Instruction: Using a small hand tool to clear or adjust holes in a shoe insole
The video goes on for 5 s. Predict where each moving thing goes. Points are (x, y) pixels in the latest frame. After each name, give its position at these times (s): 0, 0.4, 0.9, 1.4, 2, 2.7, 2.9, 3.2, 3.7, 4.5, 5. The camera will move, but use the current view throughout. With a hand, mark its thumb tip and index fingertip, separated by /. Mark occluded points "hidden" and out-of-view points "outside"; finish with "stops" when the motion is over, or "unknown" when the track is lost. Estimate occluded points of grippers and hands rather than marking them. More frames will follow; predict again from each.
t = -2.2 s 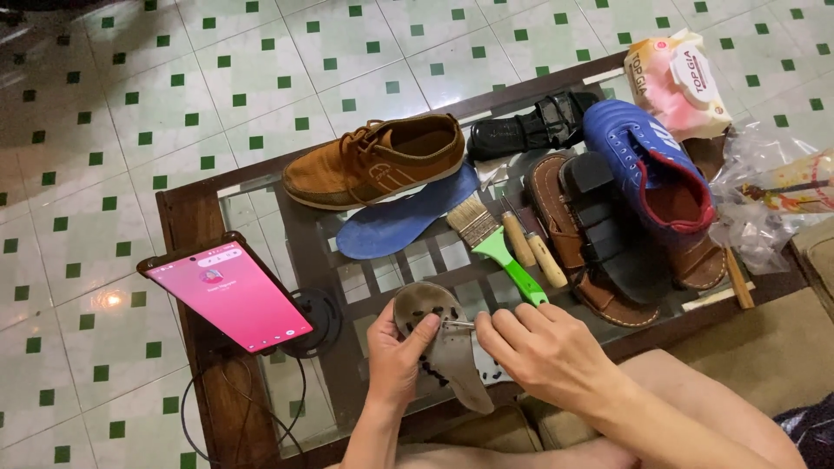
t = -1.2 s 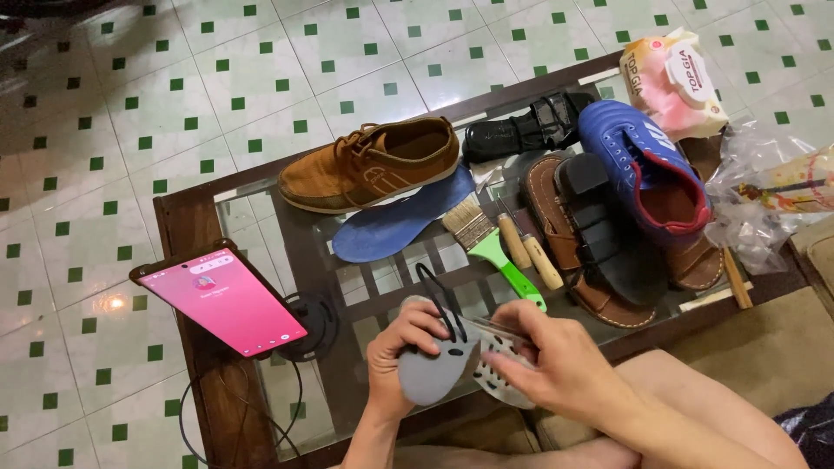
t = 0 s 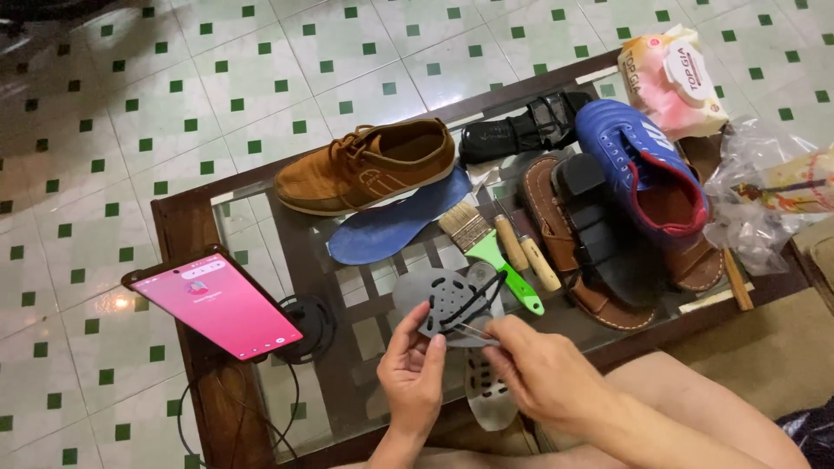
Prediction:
grey perforated insole with black lace: (446, 304) (444, 308) (434, 307) (429, 313) stops
metal tweezers: (477, 334) (475, 337) (461, 337) (460, 340) stops
left hand: (438, 337)/(426, 304) (439, 340)/(429, 313) (434, 341)/(415, 311) (436, 349)/(413, 321) stops
right hand: (489, 355)/(488, 343) (488, 351)/(501, 348) (478, 356)/(490, 348) (479, 356)/(493, 358) (475, 358)/(484, 355) (471, 363)/(487, 366) (472, 361)/(489, 367) (476, 362)/(489, 367) (488, 367)/(490, 370) (478, 363)/(497, 368) (474, 362)/(493, 366)

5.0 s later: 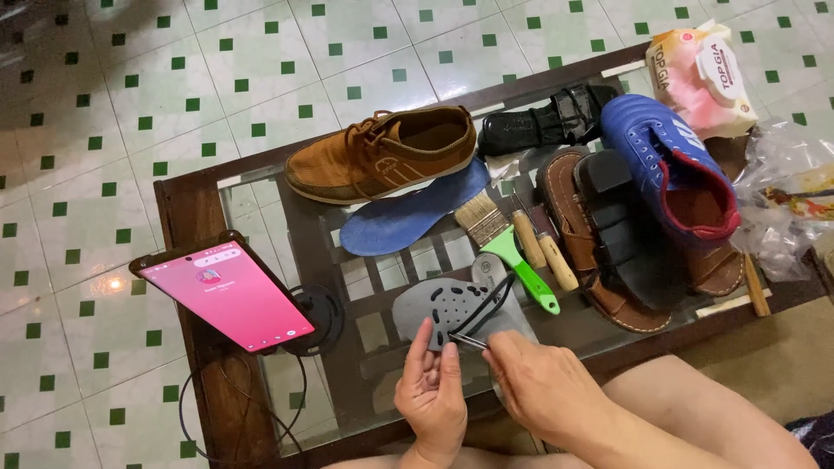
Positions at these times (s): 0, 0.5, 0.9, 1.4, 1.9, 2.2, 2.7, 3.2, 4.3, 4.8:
right hand: (489, 361)/(508, 365) (491, 361)/(506, 366) (509, 365)/(507, 364) (497, 362)/(512, 362) (491, 356)/(509, 362) (496, 361)/(505, 363) (514, 367)/(508, 367) (496, 365)/(515, 369) (508, 368)/(509, 367) (489, 364)/(509, 365)

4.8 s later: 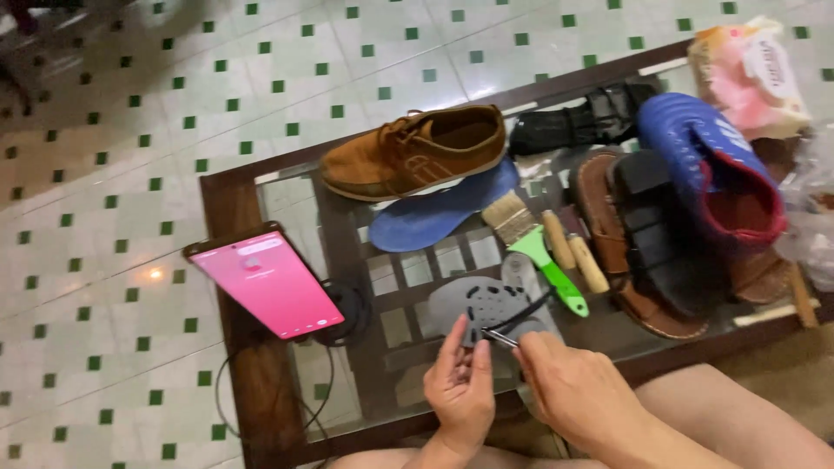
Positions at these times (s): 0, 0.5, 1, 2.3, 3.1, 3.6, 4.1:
right hand: (516, 362)/(537, 365) (534, 369)/(536, 371) (519, 361)/(540, 367) (526, 365)/(536, 365) (517, 358)/(538, 364) (539, 370)/(537, 368) (518, 357)/(536, 364)

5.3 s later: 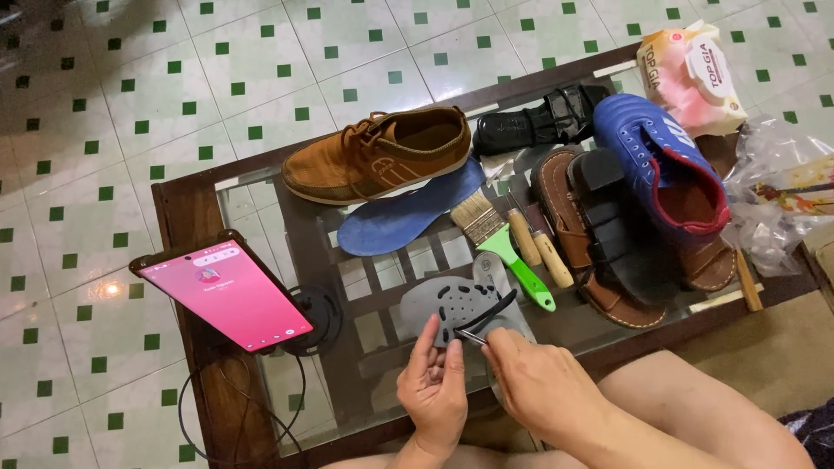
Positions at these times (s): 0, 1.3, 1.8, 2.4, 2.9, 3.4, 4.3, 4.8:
right hand: (487, 355)/(503, 361) (499, 363)/(507, 366) (489, 357)/(506, 363) (487, 358)/(508, 362) (500, 366)/(503, 367) (488, 358)/(507, 366) stops

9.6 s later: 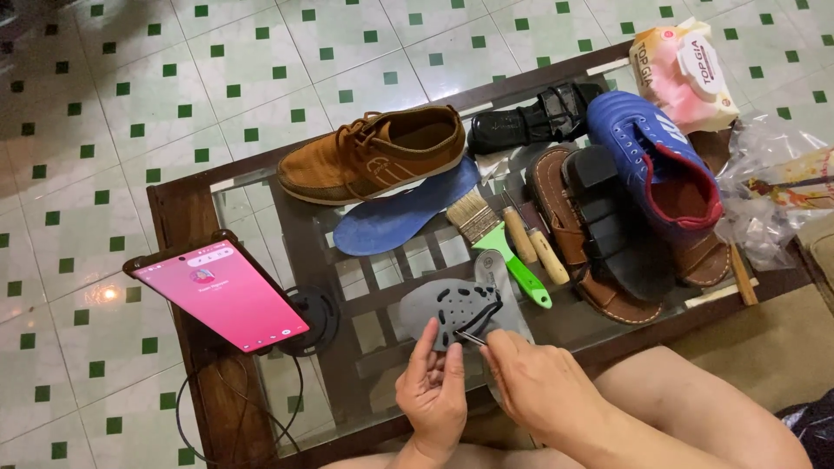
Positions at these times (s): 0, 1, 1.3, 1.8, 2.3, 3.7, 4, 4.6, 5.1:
grey perforated insole with black lace: (448, 311) (449, 311) (449, 312) (450, 308) (452, 309) (489, 294) (495, 287) (492, 294) (492, 303)
metal tweezers: (473, 339) (474, 339) (472, 340) (475, 338) (473, 338) (543, 292) (550, 286) (545, 292) (548, 294)
smartphone with pink screen: (220, 294) (220, 294) (220, 294) (220, 294) (220, 294) (218, 298) (232, 291) (256, 303) (261, 299)
left hand: (456, 351)/(433, 324) (455, 352)/(432, 325) (455, 352)/(434, 324) (453, 345)/(431, 316) (456, 348)/(432, 319) (307, 301)/(161, 345) (307, 315)/(172, 311) (304, 346)/(193, 294) (425, 386)/(412, 359)
right hand: (485, 357)/(504, 364) (486, 357)/(505, 365) (484, 360)/(503, 367) (484, 357)/(507, 363) (484, 354)/(505, 363) (520, 315)/(516, 312) (523, 308)/(520, 307) (521, 315)/(508, 306) (525, 321)/(503, 306)

